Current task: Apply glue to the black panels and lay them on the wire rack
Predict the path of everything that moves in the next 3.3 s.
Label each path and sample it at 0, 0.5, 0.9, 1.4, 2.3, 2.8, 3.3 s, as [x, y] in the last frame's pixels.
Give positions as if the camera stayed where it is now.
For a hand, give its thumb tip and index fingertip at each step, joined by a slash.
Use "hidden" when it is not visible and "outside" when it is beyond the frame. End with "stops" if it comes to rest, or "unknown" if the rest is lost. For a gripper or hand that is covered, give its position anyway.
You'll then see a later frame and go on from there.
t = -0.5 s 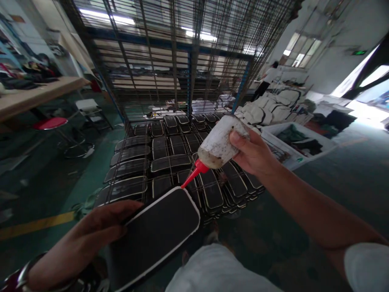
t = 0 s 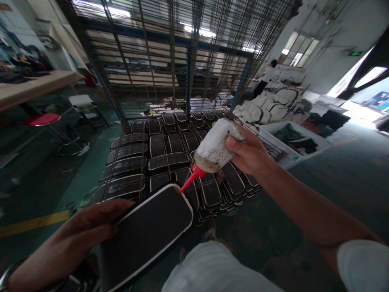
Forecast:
glue bottle with red nozzle: [215, 148] [218, 148] [210, 141] [198, 157] [194, 200] [205, 178] [191, 193]
black panel with white edging: [145, 229] [140, 221] [139, 210] [140, 212] [137, 206] [137, 190] [136, 187]
right hand: [225, 140]/[217, 130] [229, 140]/[220, 131] [219, 131]/[218, 133] [205, 149]/[205, 144] [205, 200]/[200, 171] [213, 180]/[218, 157] [201, 195]/[205, 167]

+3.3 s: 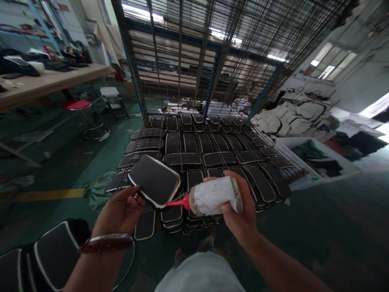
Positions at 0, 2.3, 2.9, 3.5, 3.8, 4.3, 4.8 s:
glue bottle with red nozzle: [212, 197] [187, 197] [221, 185] [250, 147] [247, 148] [243, 154] [234, 168]
black panel with white edging: [154, 180] [168, 167] [181, 187] [167, 202] stops
left hand: [144, 193]/[133, 184] [177, 176]/[172, 177] [154, 184]/[161, 179] [141, 216]/[152, 182] unknown
right hand: [225, 202]/[228, 173] [206, 184]/[192, 180] [227, 169]/[215, 170] [268, 137]/[255, 135] [260, 143]/[252, 132] [256, 146]/[250, 146] [246, 161]/[242, 158]

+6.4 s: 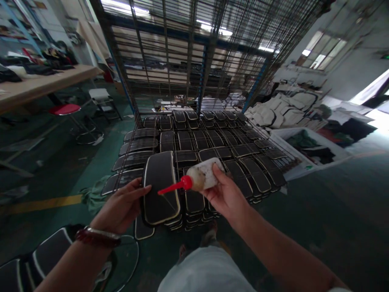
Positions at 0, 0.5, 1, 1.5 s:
glue bottle with red nozzle: [202, 176] [202, 162] [206, 161] [209, 168]
black panel with white edging: [160, 187] [174, 194] [170, 189] [178, 190]
left hand: [156, 191]/[155, 180] [169, 200]/[170, 181] [164, 200]/[166, 177] [171, 198]/[171, 179]
right hand: [213, 165]/[207, 168] [207, 157]/[209, 150] [213, 154]/[214, 145] [214, 156]/[206, 161]

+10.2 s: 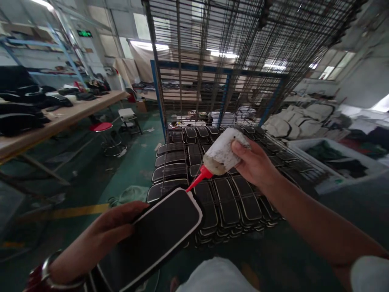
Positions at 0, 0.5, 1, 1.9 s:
glue bottle with red nozzle: [224, 152] [224, 152] [232, 160] [232, 164]
black panel with white edging: [150, 239] [160, 235] [159, 234] [165, 225]
left hand: [137, 227]/[146, 210] [147, 219]/[154, 209] [141, 217]/[144, 205] [155, 224]/[153, 203]
right hand: [232, 142]/[226, 142] [231, 146]/[225, 138] [240, 155]/[231, 143] [241, 158]/[238, 154]

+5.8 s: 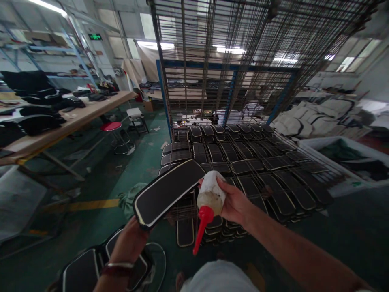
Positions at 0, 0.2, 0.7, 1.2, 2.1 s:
glue bottle with red nozzle: [211, 195] [215, 193] [227, 178] [232, 152] [233, 159]
black panel with white edging: [169, 191] [177, 201] [179, 209] [179, 212] [179, 218]
left hand: [152, 214]/[150, 201] [149, 203]/[155, 193] [178, 221]/[175, 200] unknown
right hand: [217, 181]/[205, 180] [217, 179]/[209, 181] [232, 164]/[223, 164] [239, 147]/[234, 136] [240, 151]/[238, 152]

